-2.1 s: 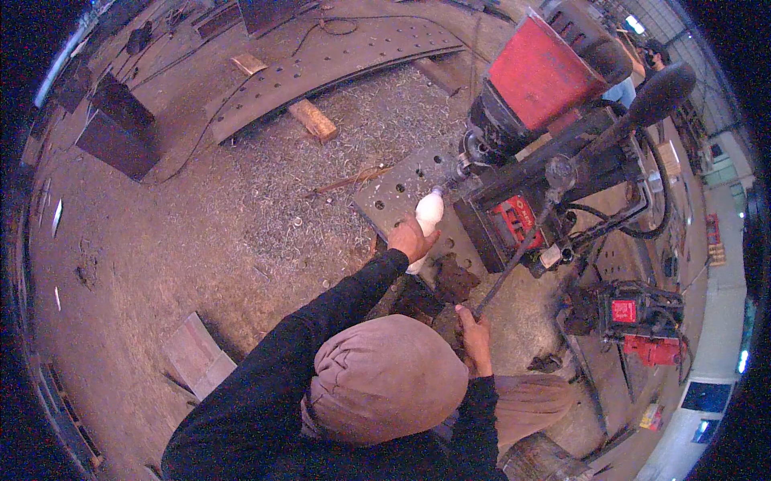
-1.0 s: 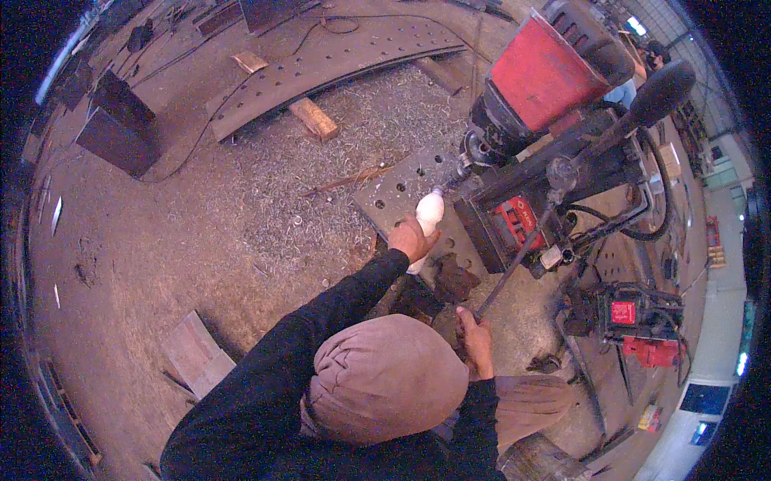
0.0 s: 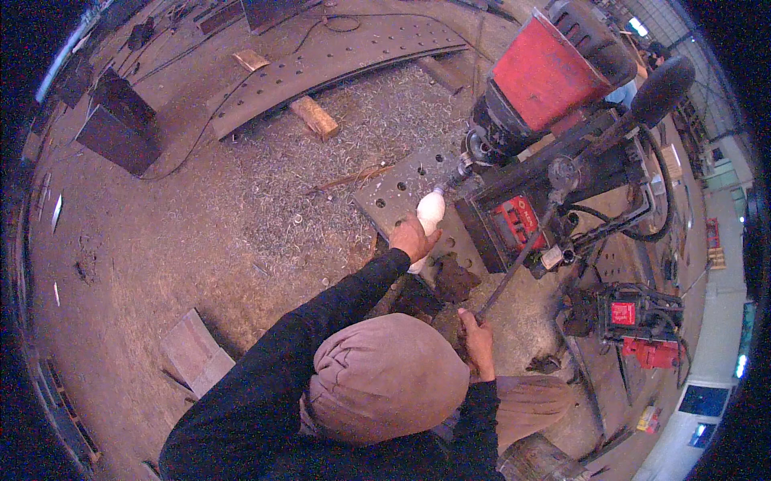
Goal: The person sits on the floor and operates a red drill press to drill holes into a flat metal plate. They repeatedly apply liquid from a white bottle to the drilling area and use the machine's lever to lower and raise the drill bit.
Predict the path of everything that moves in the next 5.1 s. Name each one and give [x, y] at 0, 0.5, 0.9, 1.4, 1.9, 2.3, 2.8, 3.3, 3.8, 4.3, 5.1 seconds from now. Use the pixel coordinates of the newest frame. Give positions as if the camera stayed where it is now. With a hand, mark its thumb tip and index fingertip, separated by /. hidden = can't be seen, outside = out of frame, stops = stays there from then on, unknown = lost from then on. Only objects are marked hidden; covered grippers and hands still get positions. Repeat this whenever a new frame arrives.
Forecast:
right hand: [464, 310]/[465, 322] [464, 312]/[467, 324] [464, 313]/[467, 326] [466, 315]/[469, 328] [467, 315]/[469, 327] [469, 316]/[470, 328] [470, 316]/[471, 326] [470, 317]/[470, 328] [461, 294]/[463, 305] [429, 254]/[431, 257] [456, 297]/[460, 303]

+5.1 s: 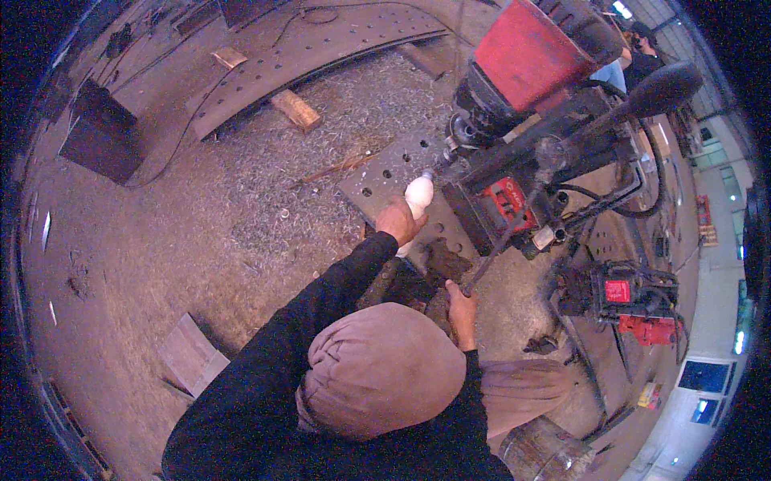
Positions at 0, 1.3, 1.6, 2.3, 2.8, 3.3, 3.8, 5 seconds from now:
right hand: [448, 283]/[453, 289] [463, 300]/[464, 312] [463, 301]/[470, 310] [467, 305]/[471, 318] [468, 303]/[469, 320] [465, 306]/[472, 310] [469, 309]/[481, 316] [470, 306]/[473, 321]

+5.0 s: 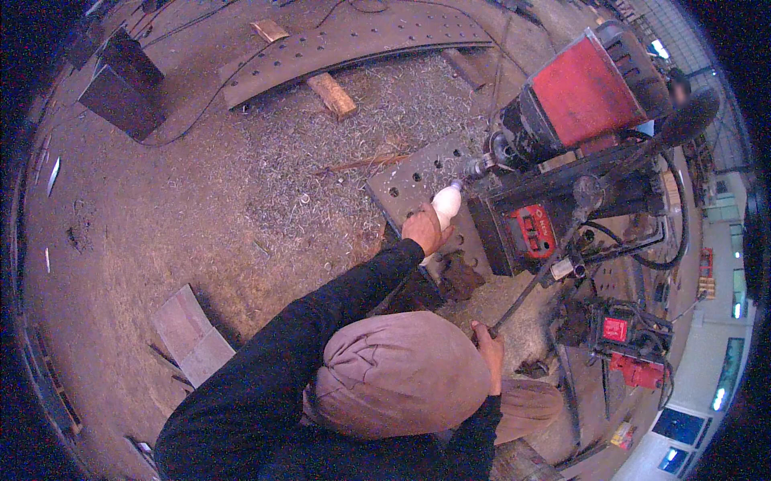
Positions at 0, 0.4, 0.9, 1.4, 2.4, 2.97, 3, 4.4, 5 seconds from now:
right hand: [478, 320]/[479, 335] [476, 322]/[480, 328] [476, 324]/[485, 331] [477, 326]/[487, 335] [472, 306]/[477, 317] [435, 253]/[433, 254] [435, 254]/[432, 255] [476, 325]/[481, 334] [478, 327]/[488, 338]

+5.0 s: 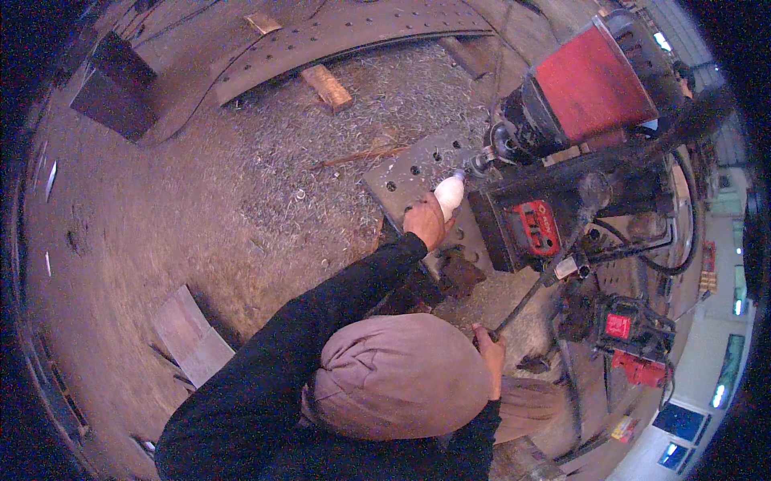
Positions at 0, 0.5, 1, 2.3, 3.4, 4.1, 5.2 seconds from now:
white plastic bottle: [446, 202] [445, 201] [446, 201] [439, 200] [312, 261] [305, 259] [305, 259]
drill press feed lever with black grips: [595, 189] [597, 190] [598, 190] [595, 190] [606, 174] [602, 215] [591, 179]
left hand: [450, 221]/[427, 203] [451, 221]/[429, 206] [450, 220]/[430, 206] [447, 220]/[420, 207] [324, 264]/[307, 245] [269, 193]/[261, 173] outside
right hand: [476, 324]/[487, 334] [480, 327]/[488, 334] [482, 330]/[486, 335] [477, 320]/[482, 331] outside outside [496, 271]/[500, 281]

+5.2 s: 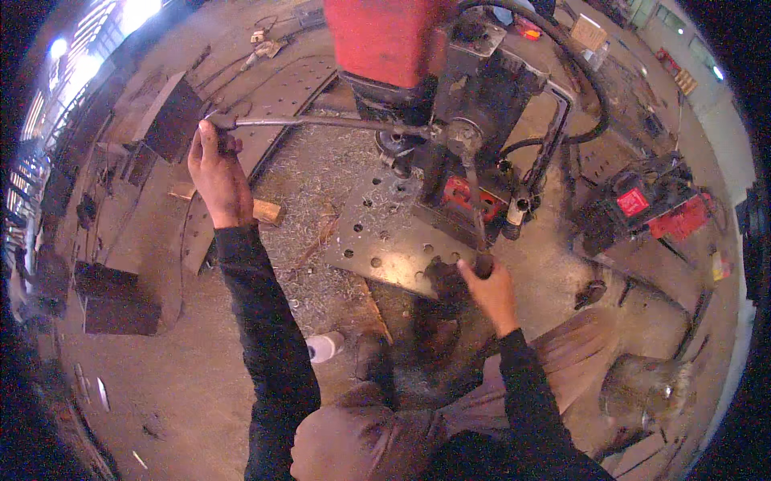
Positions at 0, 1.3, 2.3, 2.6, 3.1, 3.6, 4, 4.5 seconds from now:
drill press feed lever with black grips: [461, 135] [476, 131] [459, 141] [480, 159] [477, 165] [474, 156] [478, 156] [477, 150]
thin wooden stick: [313, 247] [318, 243] [331, 239] [382, 211] [320, 190] [370, 229] [356, 222] [354, 231]
left hand: [200, 119]/[216, 124] [301, 270]/[298, 263] [297, 252]/[294, 248] [348, 222]/[346, 219] [313, 218]/[305, 213] [348, 260]/[343, 256] [333, 259]/[327, 249] [317, 258]/[316, 248]
right hand: [468, 263]/[481, 266] [431, 233]/[433, 242] [430, 237]/[434, 241] [443, 246]/[449, 248] [434, 252]/[437, 255] [432, 249]/[438, 251] stops

